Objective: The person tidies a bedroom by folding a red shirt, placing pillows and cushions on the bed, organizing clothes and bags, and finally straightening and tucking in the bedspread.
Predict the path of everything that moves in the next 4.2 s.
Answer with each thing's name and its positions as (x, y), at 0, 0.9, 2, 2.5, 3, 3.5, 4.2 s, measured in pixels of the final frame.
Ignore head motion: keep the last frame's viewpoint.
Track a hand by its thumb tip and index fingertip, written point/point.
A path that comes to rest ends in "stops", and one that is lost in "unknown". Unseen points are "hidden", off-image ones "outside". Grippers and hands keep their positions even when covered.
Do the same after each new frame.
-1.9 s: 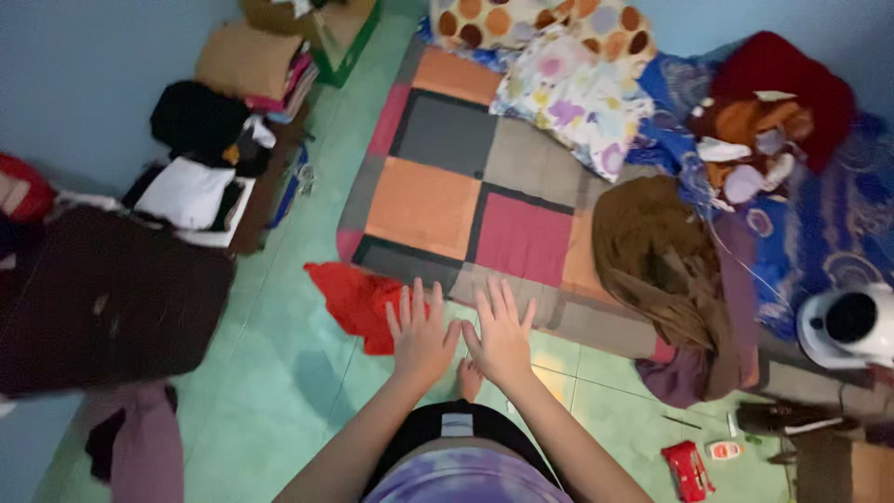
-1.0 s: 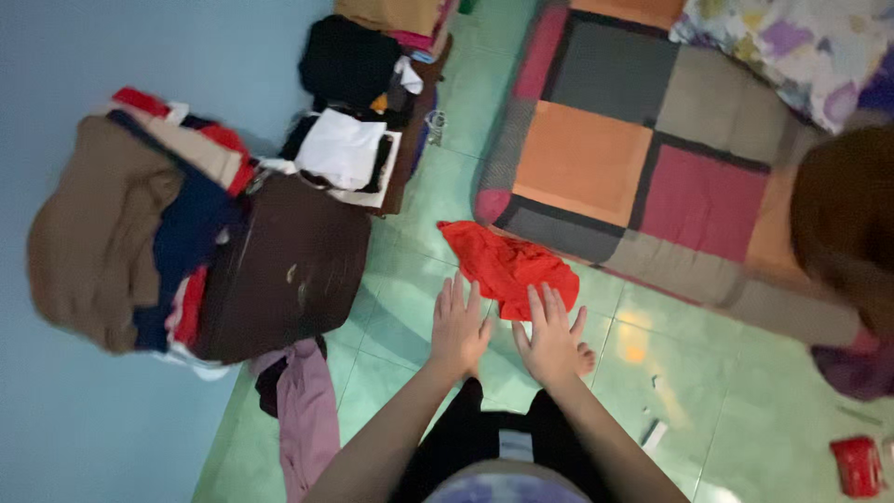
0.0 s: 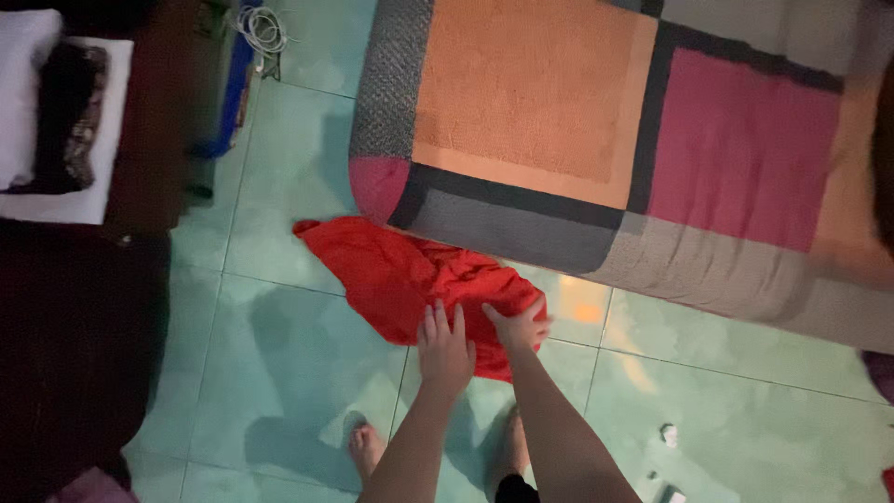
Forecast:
red shirt: (426, 286) outside hidden hidden hidden hidden hidden
left hand: (470, 344)/(455, 305) outside unknown
right hand: (486, 309)/(545, 299) outside unknown

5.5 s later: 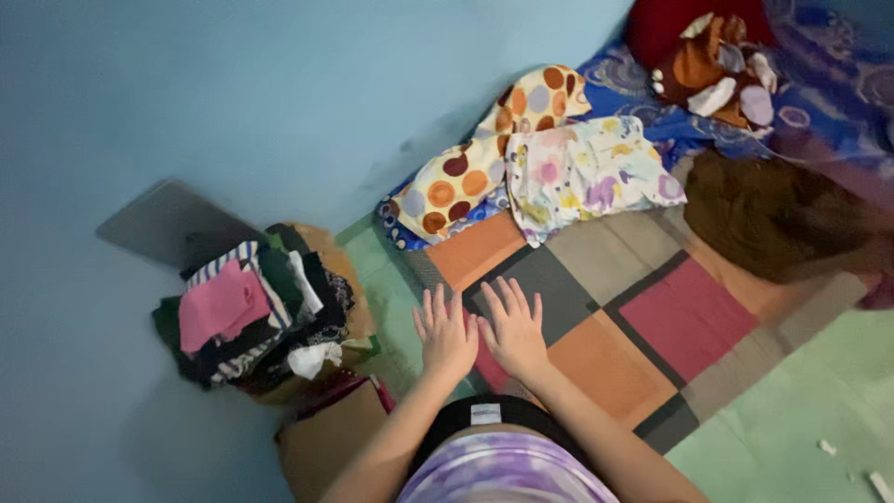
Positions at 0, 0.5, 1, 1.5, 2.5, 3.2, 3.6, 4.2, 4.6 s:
cream polka-dot bolster pillow: (482, 156) (482, 156) (482, 156) (482, 156) (487, 166) (450, 225) (415, 246) (497, 283) (537, 367)
white pastel-print pillow: (587, 175) (587, 175) (587, 175) (587, 175) (578, 187) (520, 231) (491, 276) (553, 365) (617, 477)
left hand: (474, 320)/(456, 290) (487, 299)/(477, 262) (460, 250)/(454, 214) (448, 212)/(445, 183) (480, 199)/(477, 185) (421, 223)/(425, 212) (401, 231)/(408, 217) (484, 287)/(494, 285) (546, 376)/(561, 370)
right hand: (480, 323)/(486, 286) (492, 304)/(506, 270) (467, 254)/(486, 223) (455, 209)/(476, 186) (507, 202)/(512, 190) (504, 257)/(510, 254) (451, 268)/(455, 264) (509, 383)/(513, 388) outside

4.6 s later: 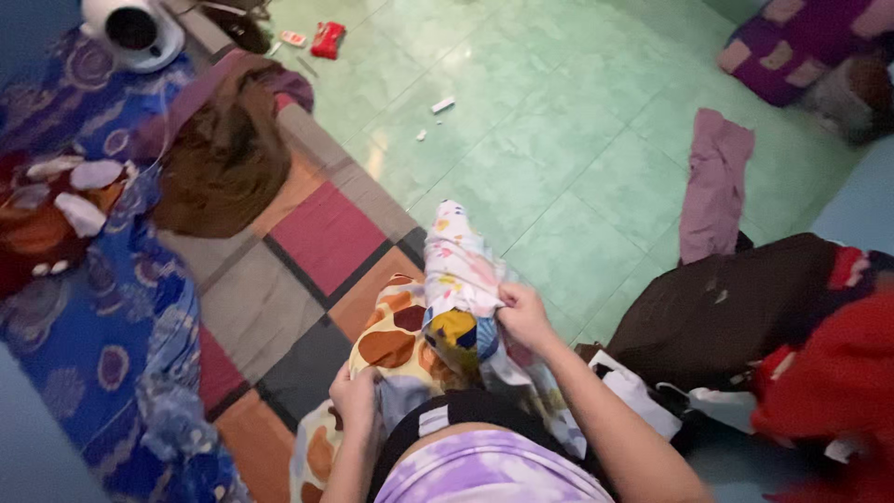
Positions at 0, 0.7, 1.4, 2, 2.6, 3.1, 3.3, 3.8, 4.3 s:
cream polka-dot bolster pillow: (380, 366) (452, 275) (466, 283) (556, 196) (544, 246) stops
white pastel-print pillow: (468, 286) (569, 218) (497, 246) stops
left hand: (372, 371)/(367, 354) (423, 274)/(415, 256) (457, 254)/(456, 237) (471, 252)/(449, 230) (468, 273)/(441, 241) (423, 296)/(391, 270) (398, 308)/(362, 283) (303, 343)/(260, 321) (166, 376)/(111, 369)
right hand: (505, 311)/(511, 308) (534, 197)/(534, 188) (511, 251)/(507, 243) (541, 237)/(555, 213) (472, 284)/(477, 252) (432, 304)/(429, 271) (407, 317)/(403, 280) (304, 343)/(290, 303) (166, 372)/(146, 329)

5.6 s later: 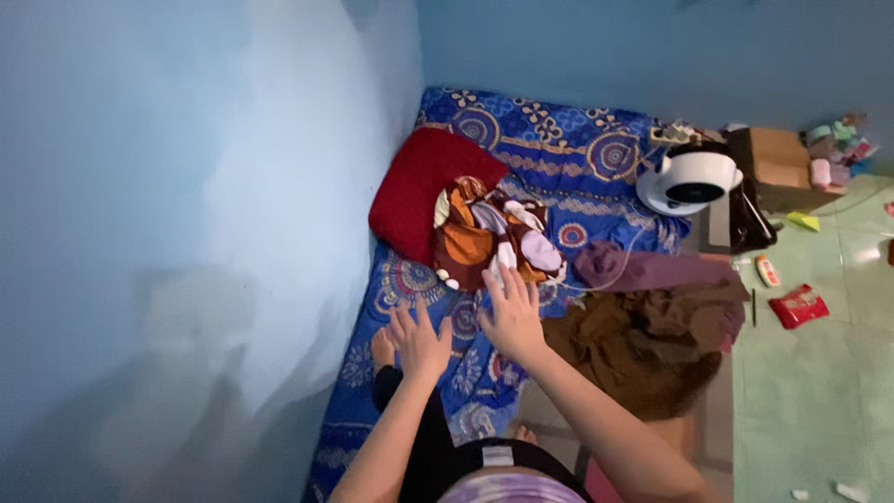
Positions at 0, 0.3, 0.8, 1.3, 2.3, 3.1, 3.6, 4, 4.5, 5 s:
dark red cushion: (416, 189) (416, 189) (416, 189) (428, 167) (433, 177) (488, 262) (649, 375) (763, 478) outside outside
brown polka-dot pillow: (492, 235) (492, 235) (492, 235) (486, 225) (491, 249) (548, 305) (684, 453) outside outside outside
left hand: (448, 321)/(417, 298) (407, 257)/(386, 226) (386, 221)/(373, 202) (403, 199)/(382, 190) (414, 206)/(406, 210) (504, 239)/(491, 239) (655, 347)/(639, 343) (798, 464)/(782, 451) outside outside
right hand: (482, 309)/(489, 268) (431, 264)/(447, 230) (408, 224)/(426, 204) (447, 199)/(462, 190) (461, 250)/(466, 243) (540, 293)/(546, 284) (700, 437)/(718, 418) outside outside outside

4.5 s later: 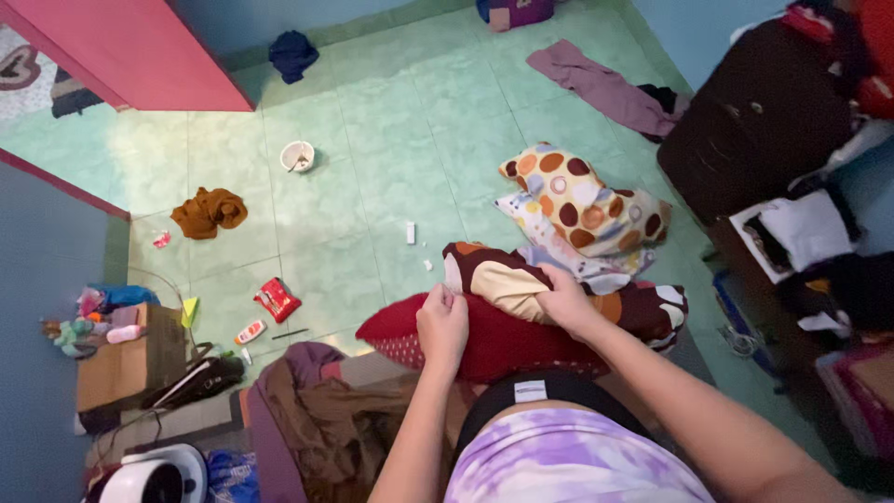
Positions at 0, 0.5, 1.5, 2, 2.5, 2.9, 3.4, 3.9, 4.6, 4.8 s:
dark red cushion: (475, 342) (424, 285) (520, 233) (474, 247) (452, 312) (423, 241) (448, 274) (450, 287) stops
brown polka-dot pillow: (559, 293) (485, 269) (636, 179) (590, 196) (561, 249) (561, 249) (561, 249) (561, 249) (561, 249) hidden
left hand: (456, 296)/(450, 303) (440, 251)/(434, 261) (500, 188)/(495, 198) (506, 195)/(499, 205) (480, 226)/(477, 235) (432, 192)/(432, 208) (473, 323)/(459, 328) (463, 344)/(438, 346) outside outside
right hand: (535, 296)/(519, 279) (493, 268)/(481, 252) (660, 108)/(650, 79) (544, 240)/(543, 230) (546, 319)/(513, 274) (516, 230)/(497, 213) (515, 280)/(499, 272) (482, 342)/(459, 330) (401, 502)/(350, 499) outside

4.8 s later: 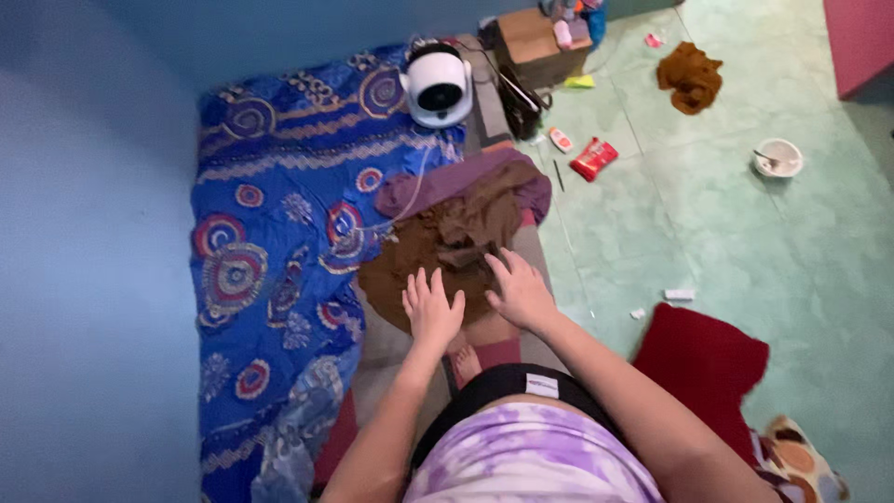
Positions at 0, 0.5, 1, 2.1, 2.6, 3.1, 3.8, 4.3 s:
bunch of brown and purple clothes: (454, 235) (454, 235) (454, 235) (438, 207) (441, 217) (515, 172) (618, 140) (703, 194)
left hand: (460, 293)/(434, 267) (436, 228)/(409, 204) (464, 196)/(431, 182) (457, 218)/(428, 215) (472, 215)/(470, 216) (527, 147)/(513, 146) (612, 126)/(629, 102) (691, 161)/(706, 91)
right hand: (488, 297)/(489, 255) (450, 213)/(453, 171) (474, 173)/(469, 133) (456, 179)/(447, 150) (494, 211)/(484, 202) (545, 177)/(534, 161) (597, 177)/(608, 147) (733, 195)/(748, 198)

